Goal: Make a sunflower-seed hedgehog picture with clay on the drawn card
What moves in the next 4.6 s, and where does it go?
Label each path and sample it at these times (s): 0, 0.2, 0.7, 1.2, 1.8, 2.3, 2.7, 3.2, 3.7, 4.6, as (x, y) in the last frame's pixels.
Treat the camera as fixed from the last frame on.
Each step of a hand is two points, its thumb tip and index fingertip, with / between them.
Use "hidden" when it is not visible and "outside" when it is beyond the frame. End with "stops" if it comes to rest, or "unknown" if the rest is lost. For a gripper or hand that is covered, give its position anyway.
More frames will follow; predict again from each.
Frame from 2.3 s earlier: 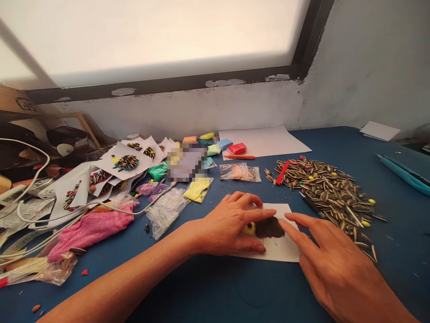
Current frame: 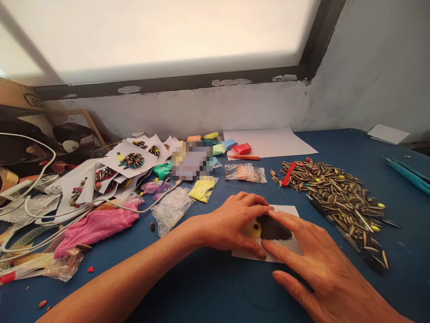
left hand: (267, 258)/(278, 218) (269, 256)/(278, 215) (266, 257)/(279, 216) (266, 259)/(279, 216) (270, 259)/(279, 216) (270, 260)/(280, 216) (275, 262)/(279, 216) stops
right hand: (277, 264)/(264, 247) (283, 265)/(265, 244) (282, 257)/(263, 235) (286, 254)/(271, 231) (293, 252)/(277, 234) (292, 256)/(276, 236) (294, 250)/(281, 228) (290, 249)/(274, 227) (293, 244)/(277, 223) (287, 239)/(270, 226)

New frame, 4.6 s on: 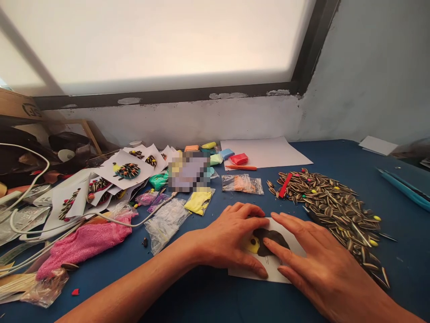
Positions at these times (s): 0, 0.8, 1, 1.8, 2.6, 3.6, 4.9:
left hand: (270, 283)/(274, 230) (268, 283)/(275, 231) (267, 281)/(274, 229) (271, 280)/(274, 228) (265, 274)/(274, 231) (273, 276)/(278, 229) (271, 278)/(279, 233)
right hand: (284, 255)/(267, 241) (282, 250)/(268, 233) (290, 245)/(274, 228) (285, 252)/(270, 230) (290, 253)/(273, 233) (289, 261)/(276, 236) (294, 265)/(278, 241)

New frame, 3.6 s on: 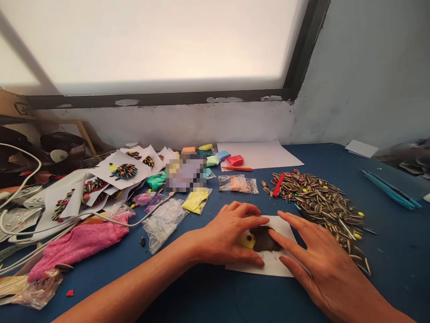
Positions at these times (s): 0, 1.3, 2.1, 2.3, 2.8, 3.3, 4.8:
right hand: (283, 254)/(271, 232) (288, 258)/(273, 236) (289, 260)/(272, 238) (290, 261)/(273, 243) (294, 260)/(278, 247) (287, 271)/(272, 257) (293, 264)/(277, 245)

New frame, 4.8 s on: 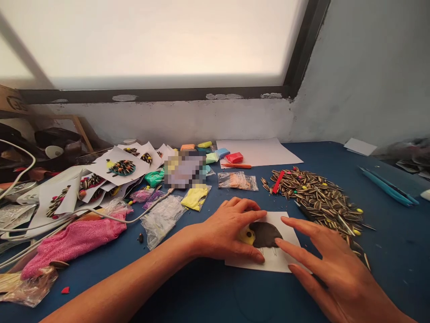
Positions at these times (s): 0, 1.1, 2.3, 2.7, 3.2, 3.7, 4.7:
left hand: (266, 261)/(271, 219) (265, 263)/(271, 219) (270, 266)/(273, 218) (268, 263)/(277, 223) (267, 265)/(275, 227) (266, 266)/(275, 227) (266, 268)/(267, 223)
right hand: (293, 259)/(277, 241) (298, 261)/(282, 248) (295, 243)/(279, 242) (296, 252)/(273, 254) (293, 253)/(272, 246) (286, 264)/(268, 245) (289, 255)/(278, 234)

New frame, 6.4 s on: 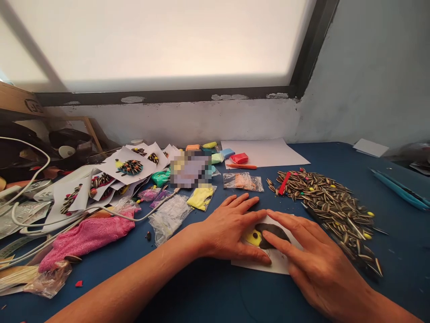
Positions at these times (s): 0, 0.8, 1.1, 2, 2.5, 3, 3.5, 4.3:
left hand: (271, 266)/(271, 215) (275, 265)/(266, 206) (276, 266)/(265, 205) (276, 266)/(267, 207) (276, 266)/(267, 208) unknown
right hand: (290, 249)/(263, 237) (291, 246)/(264, 229) (284, 241)/(264, 225) (278, 237)/(262, 223) (283, 242)/(267, 223) (284, 249)/(265, 232) (282, 254)/(264, 241) (283, 248)/(264, 232)

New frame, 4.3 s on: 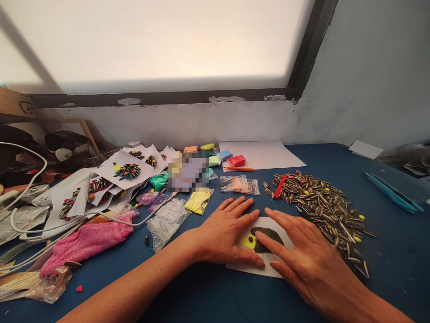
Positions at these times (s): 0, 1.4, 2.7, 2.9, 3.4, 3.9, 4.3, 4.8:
right hand: (275, 252)/(258, 236) (279, 254)/(265, 234) (271, 255)/(260, 233) (271, 254)/(260, 231) (276, 253)/(266, 230) (276, 255)/(266, 232) (276, 254)/(266, 230) (278, 252)/(270, 227)

